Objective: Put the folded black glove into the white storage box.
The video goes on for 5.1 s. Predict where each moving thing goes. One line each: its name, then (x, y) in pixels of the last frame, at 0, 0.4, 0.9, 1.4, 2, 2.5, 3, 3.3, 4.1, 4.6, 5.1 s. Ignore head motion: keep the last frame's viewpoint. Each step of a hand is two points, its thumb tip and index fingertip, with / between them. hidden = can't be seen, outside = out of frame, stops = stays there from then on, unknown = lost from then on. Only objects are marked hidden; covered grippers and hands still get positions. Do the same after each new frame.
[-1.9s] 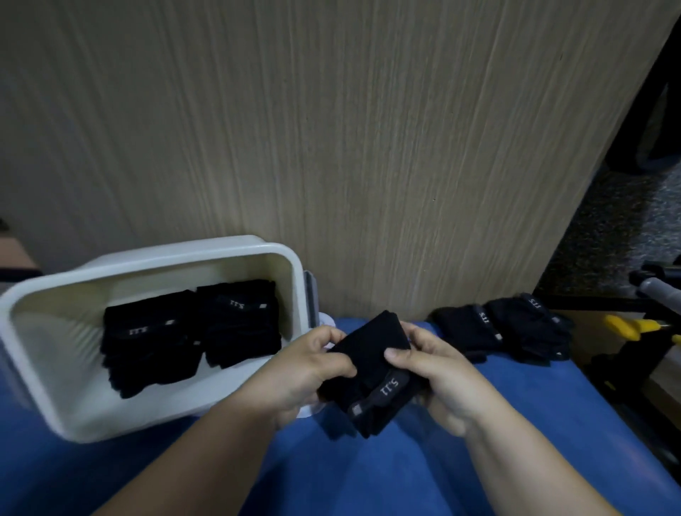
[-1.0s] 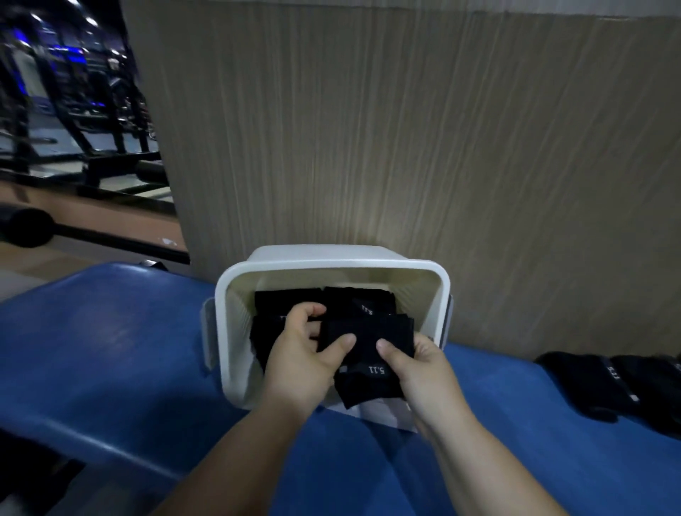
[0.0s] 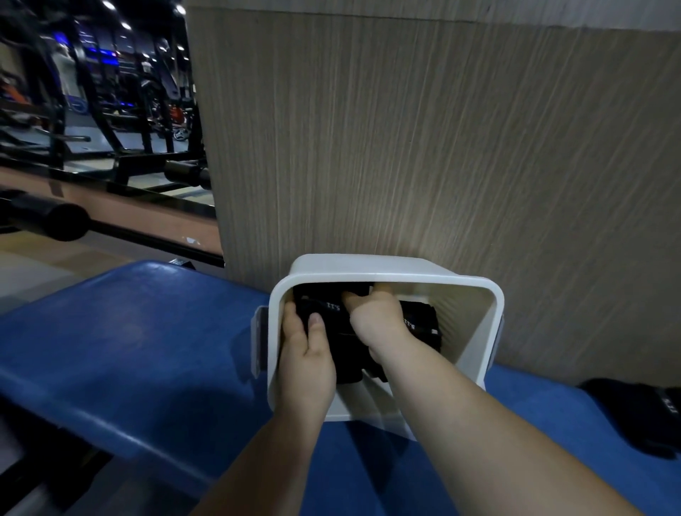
folded black glove: (328, 305) (335, 305) (326, 305) (320, 304) (315, 308) (314, 306) (316, 301) stops
folded black glove: (638, 415) (638, 415) (638, 415) (638, 415) (638, 415) (638, 415) (638, 415) (638, 415) (633, 412) (619, 402) (591, 422)
left hand: (310, 311)/(287, 292) (318, 312)/(299, 292) (327, 319)/(292, 290) (326, 319)/(294, 280) (317, 318)/(304, 299) (321, 319)/(298, 292) (347, 358)/(307, 340) (403, 384)/(371, 364) (651, 423)/(612, 407) (652, 420)/(607, 404) (624, 431)/(603, 430)
right hand: (345, 291)/(350, 285) (352, 273)/(348, 269) (347, 291)/(353, 304) (338, 287)/(347, 281) (333, 306)/(330, 296) (335, 296)/(333, 283) (405, 340)/(397, 323) (480, 384)/(468, 371) outside outside (677, 425)/(667, 404)

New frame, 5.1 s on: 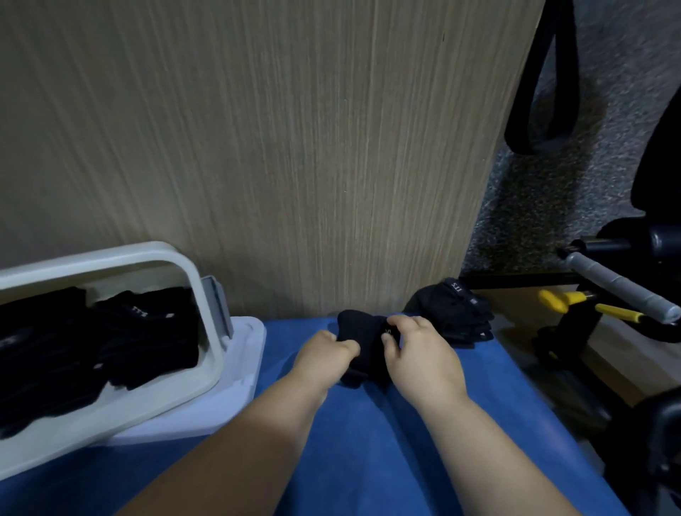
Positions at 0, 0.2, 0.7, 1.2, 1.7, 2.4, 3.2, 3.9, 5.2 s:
folded black glove: (366, 343) (346, 361) (275, 386) (183, 391) (148, 331) (141, 305) (113, 312) (116, 308) (133, 304)
left hand: (359, 346)/(349, 350) (328, 356)/(327, 353) (241, 376)/(250, 367) (137, 367)/(141, 359) (11, 337)/(21, 314) (30, 336)/(40, 306) (37, 338)/(43, 306) (33, 333)/(48, 304) (283, 367)/(293, 363)
right hand: (387, 326)/(389, 310) (356, 333)/(372, 310) (259, 381)/(263, 365) (167, 378)/(174, 375) (129, 318)/(126, 314) (121, 284)/(143, 285) (83, 293)/(124, 271) (93, 336)/(115, 294) (352, 349)/(349, 334)

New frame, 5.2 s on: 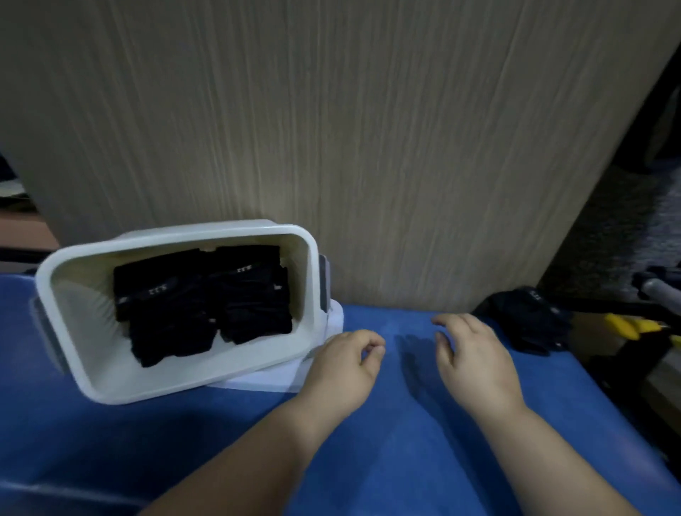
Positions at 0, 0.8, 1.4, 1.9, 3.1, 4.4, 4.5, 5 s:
folded black glove: (525, 313) (509, 312) (505, 311) (472, 300) (277, 329) (194, 277) (192, 277) (185, 275)
left hand: (380, 344)/(385, 342) (518, 321)/(508, 331) (524, 309)/(518, 314) (475, 301)/(474, 298) (220, 305)/(213, 293) (129, 280)/(122, 259) (130, 281)/(122, 258) (135, 283)/(103, 251)
right hand: (440, 338)/(436, 324) (550, 330)/(557, 303) (553, 322)/(550, 309) (518, 271)/(529, 271) (262, 309)/(255, 310) (157, 243)/(157, 242) (155, 253)/(147, 247) (157, 258)/(188, 251)

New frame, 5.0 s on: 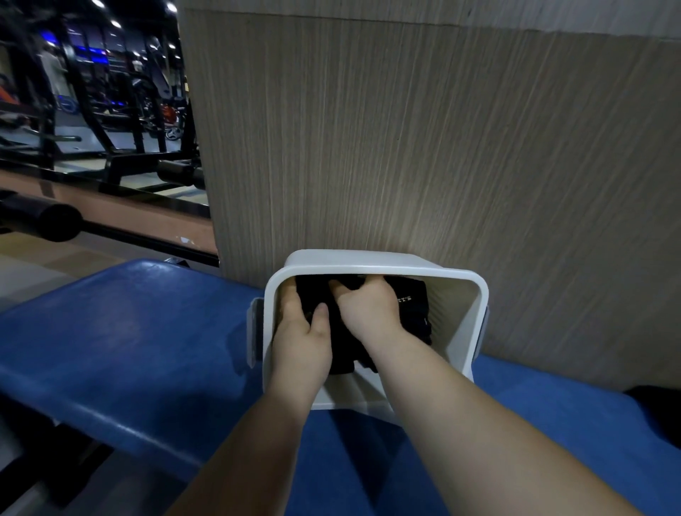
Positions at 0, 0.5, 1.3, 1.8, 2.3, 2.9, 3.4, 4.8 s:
folded black glove: (658, 411) (658, 411) (658, 411) (658, 411) (658, 411) (646, 410) (633, 407) (423, 354)
left hand: (320, 301)/(294, 267) (318, 304)/(298, 274) (329, 318)/(295, 286) (423, 364)/(416, 356) (553, 422)/(544, 412) (679, 432)/(644, 415) (674, 412)/(632, 396) (417, 340)/(402, 323)
right hand: (332, 279)/(349, 275) (332, 301)/(342, 267) (344, 294)/(355, 274) (454, 365)/(450, 365) (610, 418)/(607, 415) outside outside (448, 355)/(449, 357)

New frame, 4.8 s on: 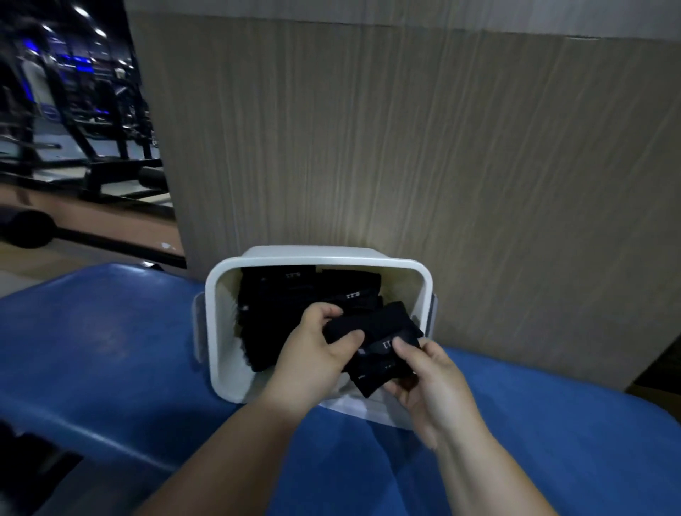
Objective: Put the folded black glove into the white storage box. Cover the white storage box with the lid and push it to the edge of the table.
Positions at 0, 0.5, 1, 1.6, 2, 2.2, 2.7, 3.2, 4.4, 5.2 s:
folded black glove: (376, 345) (368, 294) (358, 289) (356, 289) (358, 284) stops
white storage box: (317, 327) (317, 327) (317, 327) (317, 327) (317, 327) (317, 327) (317, 327) (317, 327) (329, 327) (448, 329)
left hand: (361, 328)/(347, 313) (301, 301)/(295, 267) (305, 305)/(296, 272) (316, 309)/(317, 270) (317, 308)/(317, 270) (313, 307)/(313, 268) (313, 309)/(312, 268) (307, 317)/(306, 287) (224, 342)/(227, 340) (352, 298)/(356, 312)
right hand: (390, 342)/(391, 344) (380, 290)/(383, 295) (360, 270)/(374, 278) (360, 271)/(372, 283) (350, 282)/(367, 280) (349, 276)/(374, 277) (373, 297)/(386, 291) (410, 328)/(417, 346) (435, 350)/(443, 369) (589, 344)/(589, 363)

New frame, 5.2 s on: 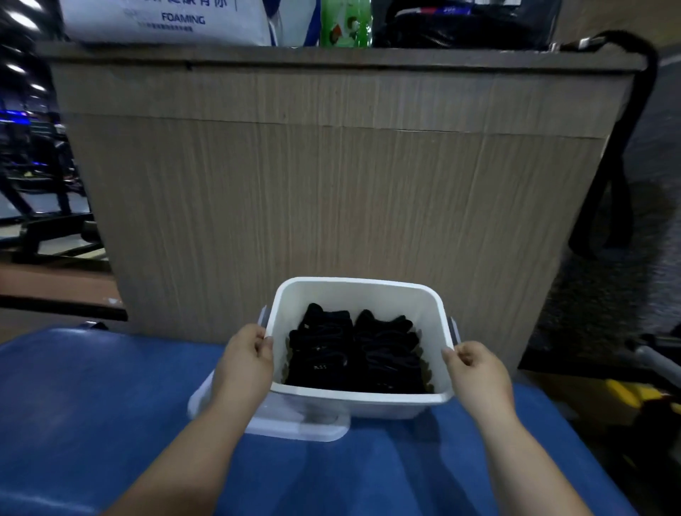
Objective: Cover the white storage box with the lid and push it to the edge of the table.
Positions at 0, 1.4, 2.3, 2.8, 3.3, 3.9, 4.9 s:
white storage box: (359, 349) (436, 383) (466, 382) stops
white box lid: (271, 415) (271, 415) (271, 415) (263, 387) (246, 387) (219, 386) (298, 304)
left hand: (266, 334)/(269, 345) (353, 335)/(355, 345) (250, 374)/(250, 373) (222, 383)/(206, 377) (194, 376)/(182, 374) (155, 375)/(149, 370) (227, 303)/(235, 301)
right hand: (447, 346)/(449, 361) (537, 360)/(540, 360) (296, 362)/(295, 355) (300, 395)/(323, 380) (303, 392)/(323, 372) (278, 397)/(309, 376) (356, 310)/(388, 291)

